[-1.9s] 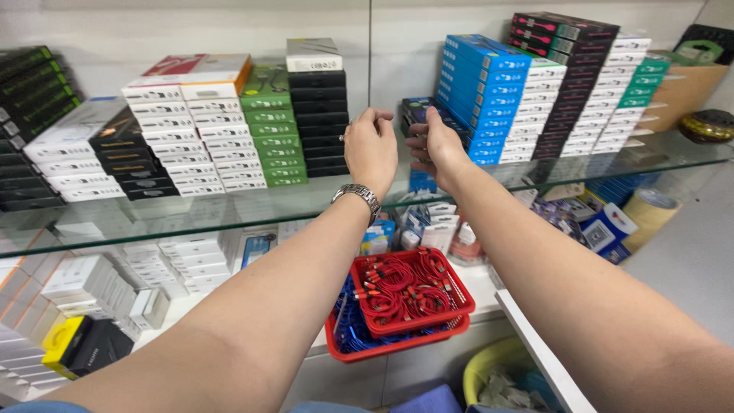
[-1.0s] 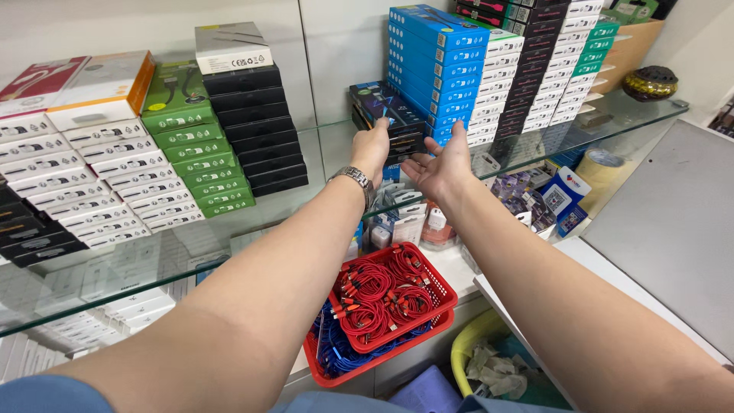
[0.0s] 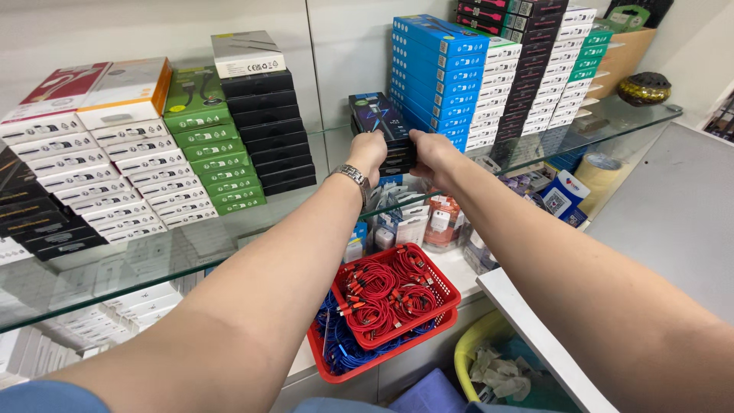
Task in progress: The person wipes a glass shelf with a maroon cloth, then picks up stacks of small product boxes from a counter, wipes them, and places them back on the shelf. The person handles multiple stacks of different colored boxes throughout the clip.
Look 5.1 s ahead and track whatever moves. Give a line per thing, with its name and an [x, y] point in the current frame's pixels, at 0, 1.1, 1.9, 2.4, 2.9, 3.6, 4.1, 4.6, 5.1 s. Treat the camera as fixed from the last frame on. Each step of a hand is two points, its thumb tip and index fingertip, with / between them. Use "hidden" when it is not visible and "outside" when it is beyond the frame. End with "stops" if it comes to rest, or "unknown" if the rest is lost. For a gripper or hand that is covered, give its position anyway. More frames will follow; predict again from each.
stack of black and purple cable boxes: [381, 128] [688, 286] [695, 348] [713, 346] stops
maroon cloth: hidden outside outside outside outside [410, 188] [378, 131] [362, 122] [330, 126]
left hand: [380, 128]/[385, 138] [636, 295]/[605, 287] [616, 334]/[609, 338] [614, 337]/[596, 326] [660, 350]/[652, 350] [346, 143]/[345, 139] [361, 140]/[336, 136] [371, 138]/[343, 119] [366, 137]/[336, 120]
right hand: [411, 130]/[404, 145] [690, 308]/[648, 301] [661, 371]/[636, 366] outside/[684, 398] outside [366, 161]/[396, 106] [361, 142]/[369, 116] [353, 154]/[352, 123] [338, 162]/[330, 139]

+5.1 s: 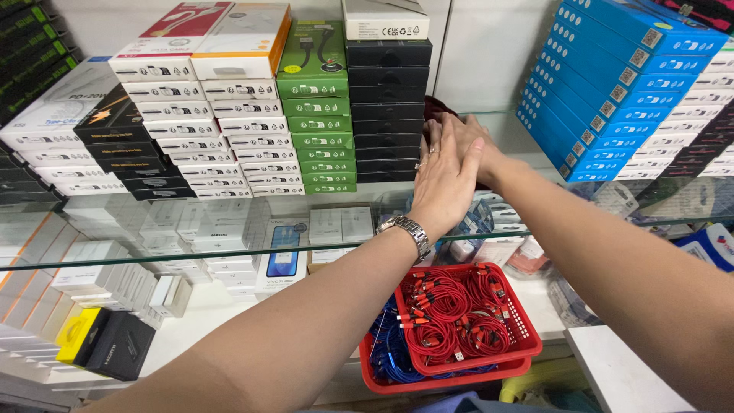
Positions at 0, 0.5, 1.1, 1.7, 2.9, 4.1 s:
maroon cloth: [439, 118] [455, 133] [551, 174] [506, 208] [604, 270] [381, 275]
left hand: [482, 141]/[445, 110] [470, 138]/[431, 116] [520, 150]/[483, 135] [449, 170]/[442, 166] [500, 200]/[479, 179] [351, 159]/[357, 151]
right hand: [429, 157]/[426, 128] [442, 164]/[443, 127] [516, 187]/[520, 162] [472, 196]/[465, 167] [525, 264]/[522, 223] [352, 253]/[345, 215]

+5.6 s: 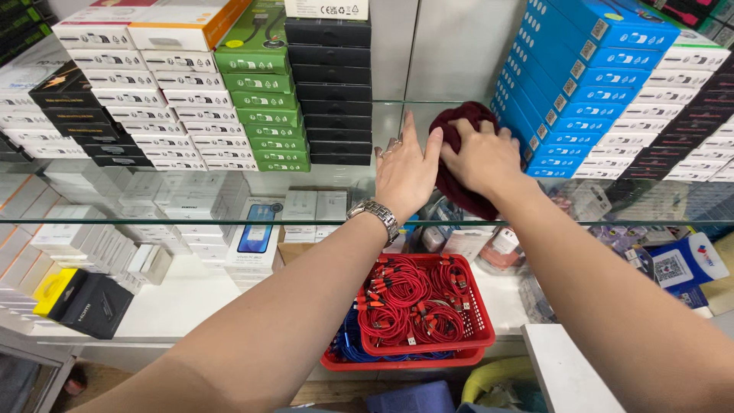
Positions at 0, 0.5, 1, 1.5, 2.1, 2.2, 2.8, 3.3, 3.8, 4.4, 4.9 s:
maroon cloth: [468, 155] [457, 184] [665, 220] [615, 242] [699, 410] outside outside outside stops
left hand: [438, 134]/[404, 112] [423, 124]/[402, 109] [493, 165]/[485, 171] [518, 187]/[510, 193] [662, 386]/[604, 335] outside/[604, 378] outside outside outside outside outside
right hand: [448, 152]/[461, 128] [433, 183]/[449, 153] [643, 201]/[656, 186] [597, 218]/[606, 194] [733, 374]/outside outside outside outside outside outside outside

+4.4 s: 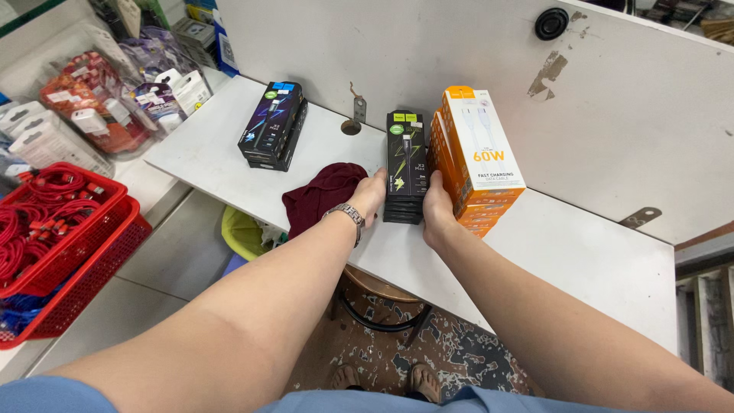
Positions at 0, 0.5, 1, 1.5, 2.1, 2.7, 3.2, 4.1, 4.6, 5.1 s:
stack of white and orange 60W boxes: [479, 149] [479, 149] [472, 157] [464, 151] [446, 105] [375, 131] [464, 145] [466, 151] stops
left hand: [383, 168]/[382, 181] [388, 166]/[401, 181] [420, 122]/[427, 142] [438, 140]/[457, 148] [412, 86]/[430, 96] [340, 114]/[362, 123] [443, 129]/[458, 143] [446, 138]/[463, 151] [440, 164]/[470, 179] [445, 167]/[466, 176]
right hand: [439, 173]/[426, 182] [429, 170]/[409, 182] [453, 87]/[450, 120] [501, 147]/[470, 166] [485, 96]/[451, 115] [399, 125]/[376, 144] [497, 146]/[469, 161] [498, 152]/[467, 165] [506, 173]/[461, 189] [508, 178]/[476, 186]

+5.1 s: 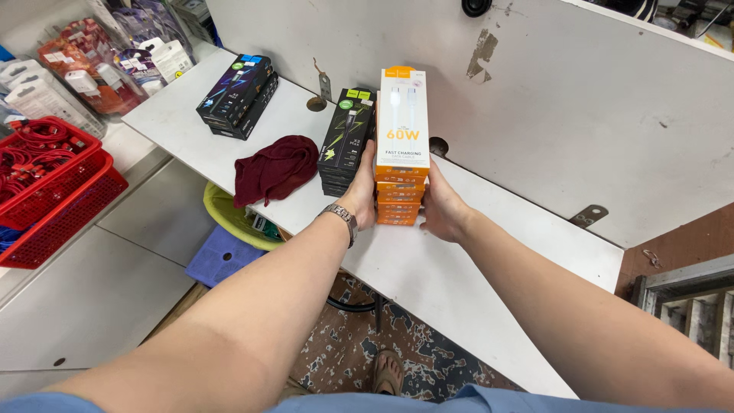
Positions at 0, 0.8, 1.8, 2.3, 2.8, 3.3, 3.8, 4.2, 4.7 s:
stack of white and orange 60W boxes: [403, 131] [384, 72] [12, 55] outside outside outside outside outside outside
left hand: [370, 139]/[402, 154] [353, 61]/[380, 81] outside outside outside outside outside outside outside
right hand: [427, 153]/[414, 165] [409, 62]/[379, 84] outside outside outside outside outside outside outside

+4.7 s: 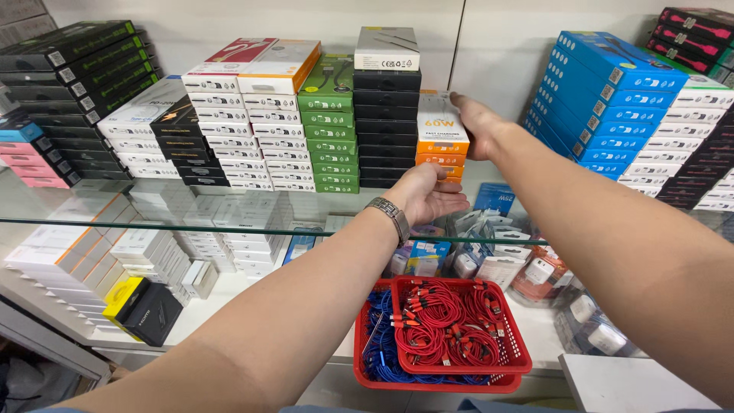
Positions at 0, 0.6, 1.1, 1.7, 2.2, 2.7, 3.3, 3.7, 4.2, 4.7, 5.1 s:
stack of white and orange 60W boxes: [442, 138] [421, 144] stops
stack of orange cable boxes: hidden hidden hidden hidden hidden outside hidden hidden hidden outside [558, 349]
left hand: [442, 171]/[454, 183] [457, 183]/[476, 195] [547, 256]/[561, 266] outside outside outside outside unknown
right hand: [451, 95]/[432, 114] [491, 116]/[467, 154] [639, 251]/[583, 251] outside unknown

